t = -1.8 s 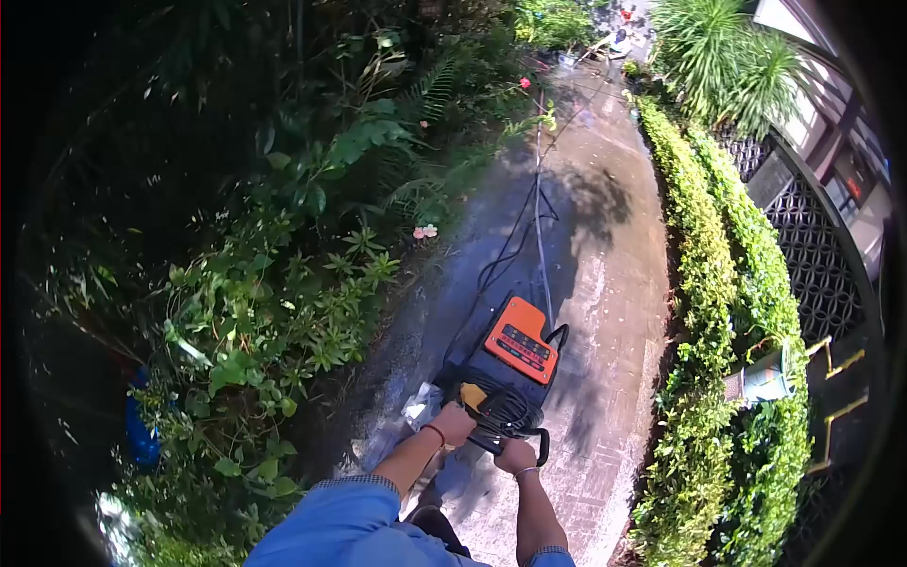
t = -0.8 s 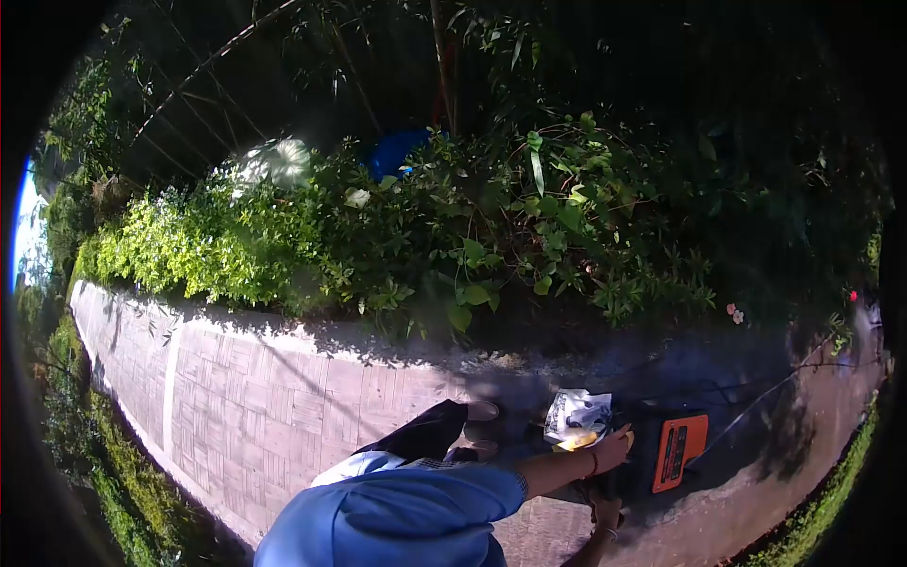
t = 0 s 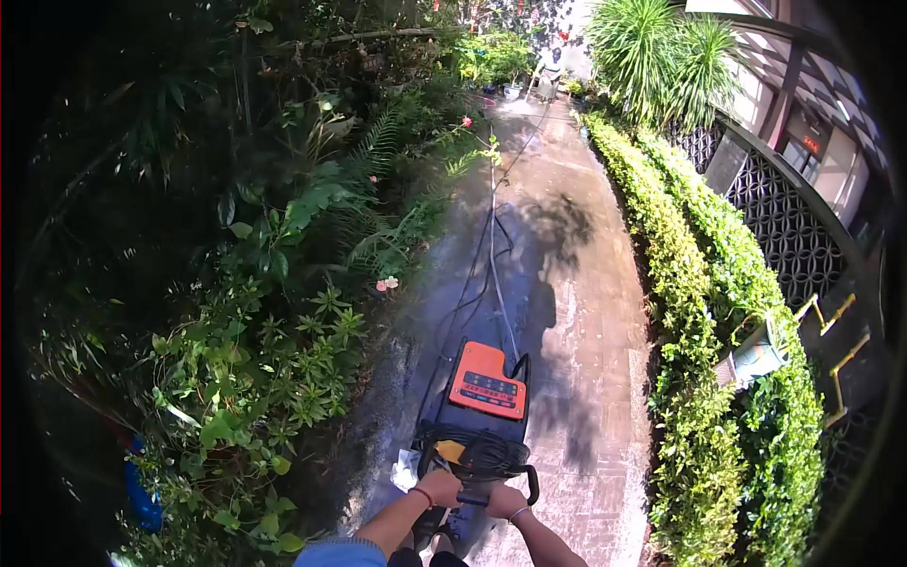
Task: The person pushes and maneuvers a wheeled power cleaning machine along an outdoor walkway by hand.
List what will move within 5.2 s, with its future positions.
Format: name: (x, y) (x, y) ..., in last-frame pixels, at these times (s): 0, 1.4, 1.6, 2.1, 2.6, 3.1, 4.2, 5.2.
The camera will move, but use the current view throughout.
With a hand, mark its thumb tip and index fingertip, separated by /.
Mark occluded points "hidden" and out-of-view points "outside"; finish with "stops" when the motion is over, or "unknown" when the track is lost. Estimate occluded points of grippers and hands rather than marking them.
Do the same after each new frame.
orange and black wheeled pressure washer: (480, 411) (490, 366) (494, 351) (502, 341) (505, 346) (500, 347) (492, 375) (502, 350)
left hand: (457, 503)/(455, 493) (453, 480)/(452, 477) (467, 456)/(466, 454) (464, 451)/(462, 447) (459, 457)/(459, 452) (447, 455)/(445, 451) (443, 490)/(442, 490) (452, 447)/(453, 447)
right hand: (488, 506)/(494, 502) (486, 485)/(489, 484) (500, 463)/(501, 463) (497, 447)/(497, 449) (491, 450)/(491, 453) (477, 462)/(478, 463) (475, 495)/(480, 493) (486, 457)/(488, 457)

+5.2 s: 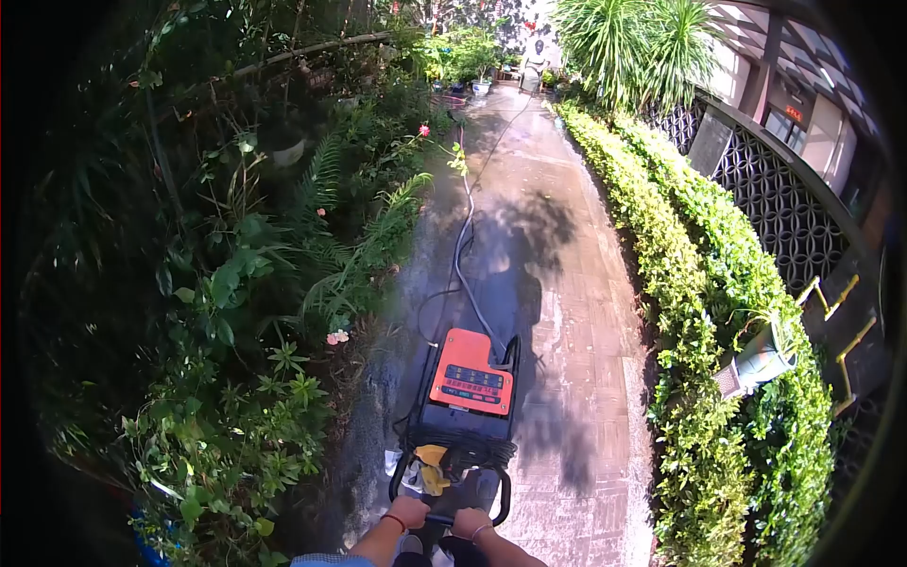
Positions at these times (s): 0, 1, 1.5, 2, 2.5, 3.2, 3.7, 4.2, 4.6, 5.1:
orange and black wheeled pressure washer: (468, 408) (461, 402) (454, 424) (455, 427) (460, 402) (457, 422) (459, 423) (460, 412) (462, 398) (465, 406)
left hand: (419, 518)/(421, 516) (423, 501)/(425, 497) (406, 526)/(408, 523) (405, 529)/(407, 528) (428, 487)/(427, 484) (408, 529)/(409, 524) (402, 533)/(401, 528) (408, 521)/(406, 514) (424, 482)/(423, 473) (419, 477)/(419, 473)
right hand: (457, 526)/(460, 523) (460, 512)/(464, 507) (442, 537)/(446, 536) (441, 544)/(445, 541) (467, 498)/(469, 494) (443, 540)/(448, 537) (436, 543)/(439, 541) (441, 531)/(445, 528) (457, 490)/(461, 487) (458, 489)/(460, 484)

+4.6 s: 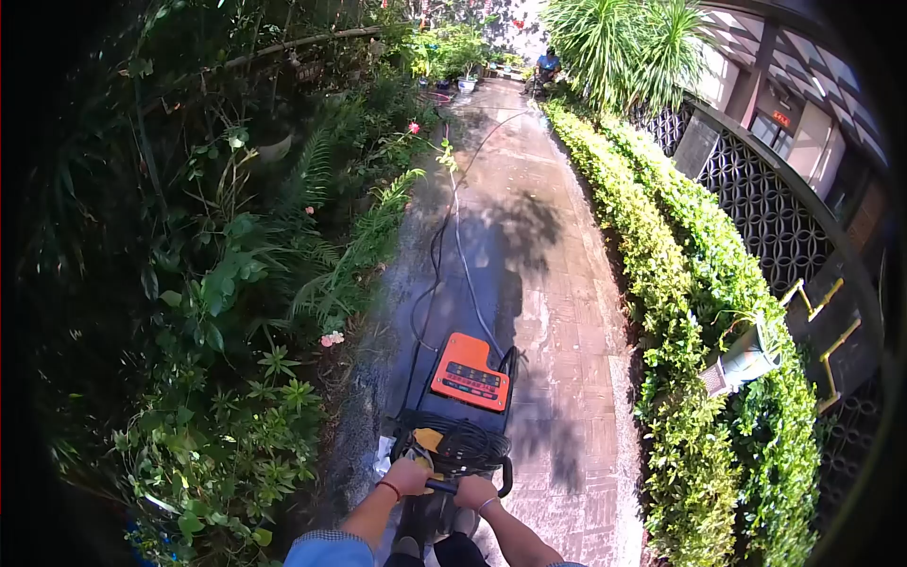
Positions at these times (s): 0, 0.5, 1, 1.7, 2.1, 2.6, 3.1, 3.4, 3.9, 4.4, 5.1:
orange and black wheeled pressure washer: (462, 403) (465, 410) (460, 415) (457, 422) (454, 428) (451, 430) (451, 434) (452, 433) (453, 429) (452, 428) (450, 437)
left hand: (427, 487)/(425, 478) (423, 482)/(422, 478) (428, 501)/(425, 494) (422, 498)/(421, 493) (420, 516)/(418, 511) stops
right hand: (461, 494)/(464, 490) (461, 493)/(463, 488) (463, 503)/(467, 497) (459, 505)/(465, 501) (459, 522)/(462, 517) (458, 521)/(461, 516) (460, 521)/(463, 516) (459, 521)/(462, 516) (460, 520)/(463, 515) (459, 520)/(461, 515) (445, 545)/(453, 539)

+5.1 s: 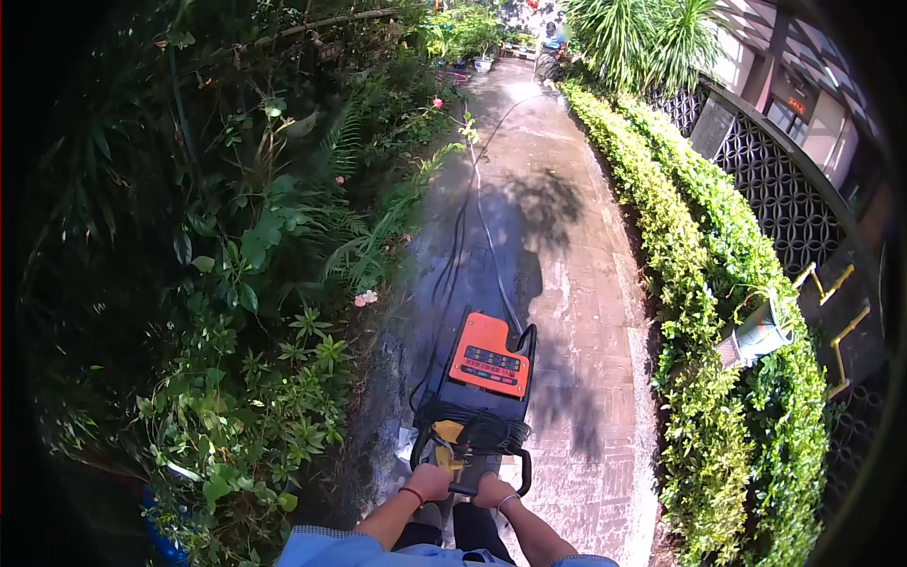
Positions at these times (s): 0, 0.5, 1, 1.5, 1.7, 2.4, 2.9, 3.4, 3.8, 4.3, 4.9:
orange and black wheeled pressure washer: (483, 387) (479, 395) (489, 362) (497, 317) (497, 309) (500, 313) (492, 317) (501, 312) (504, 300) (502, 309) (489, 347)
left hand: (447, 490)/(442, 484) (435, 512)/(432, 511) (452, 488)/(451, 488) (454, 427)/(454, 428) (457, 413)/(456, 415) (443, 452)/(443, 443) (388, 539)/(381, 536) (387, 506)/(379, 502) (470, 405)/(469, 391) (466, 414)/(463, 413) (442, 462)/(441, 464)
right hand: (476, 498)/(483, 493) (463, 523)/(469, 518) (485, 495)/(489, 492) (487, 434)/(491, 435) (490, 423)/(492, 423) (493, 428)/(493, 429) (492, 431)/(494, 431) (494, 425)/(496, 423) (498, 411)/(501, 410) (494, 418)/(497, 420) (474, 470)/(475, 470)

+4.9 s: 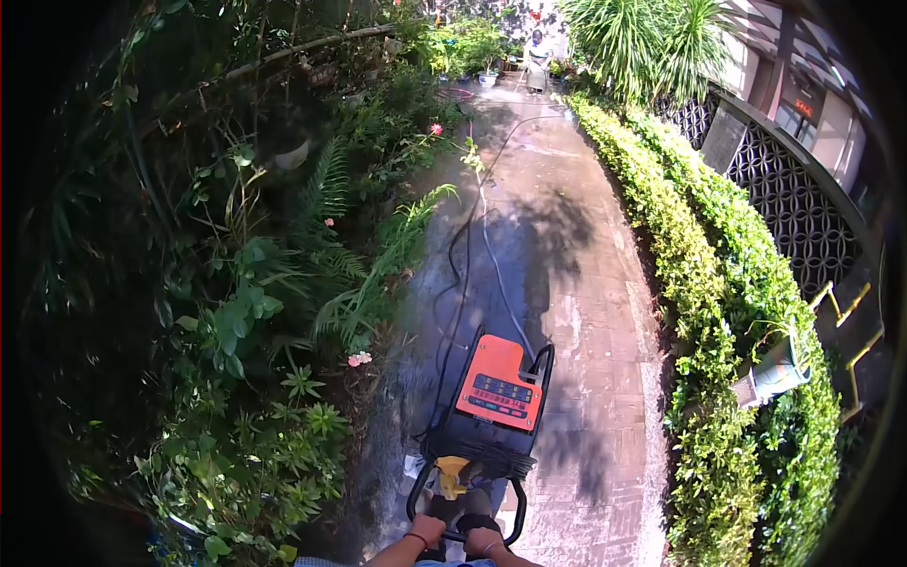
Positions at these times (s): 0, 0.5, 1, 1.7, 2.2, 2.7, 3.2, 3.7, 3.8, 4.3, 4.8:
orange and black wheeled pressure washer: (489, 418) (497, 403) (505, 375) (496, 408) (493, 404) (501, 381) (505, 382) (502, 391) (501, 391) (501, 390) (505, 380)
left hand: (438, 533)/(437, 534) (452, 520)/(452, 522) (469, 476)/(469, 476) (443, 517)/(443, 517) (445, 519)/(444, 519) (458, 491)/(457, 493) (464, 488)/(465, 490) (456, 503)/(457, 504) (453, 502)/(454, 503) (459, 500)/(460, 501) (472, 479)/(472, 481)
right hand: (469, 545)/(471, 543) (479, 532)/(485, 527) (502, 481)/(506, 480) (475, 527)/(479, 525) (475, 529)/(478, 522) (489, 500)/(492, 497) (497, 495)/(500, 494) (490, 511)/(492, 509) (487, 511)/(489, 510) (493, 508)/(494, 505) (507, 484)/(509, 485)

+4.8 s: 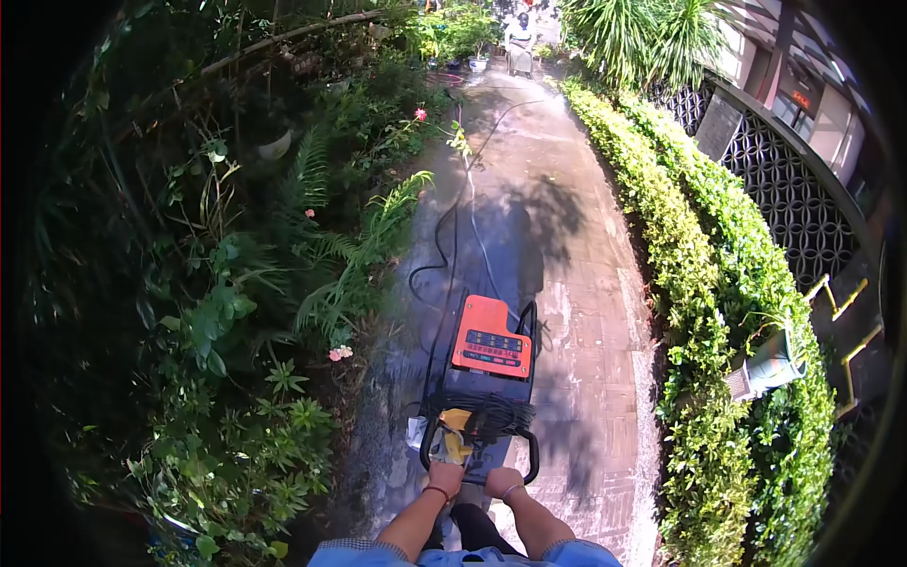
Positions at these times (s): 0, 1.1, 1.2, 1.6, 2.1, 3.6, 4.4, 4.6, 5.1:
left hand: (455, 476)/(455, 478) (438, 474)/(437, 475) (442, 467)/(440, 469) (435, 484)/(434, 486) (432, 486)/(432, 488) stops
right hand: (491, 482)/(493, 483) (488, 493)/(488, 489) (491, 486)/(493, 482) (485, 504)/(486, 501) stops

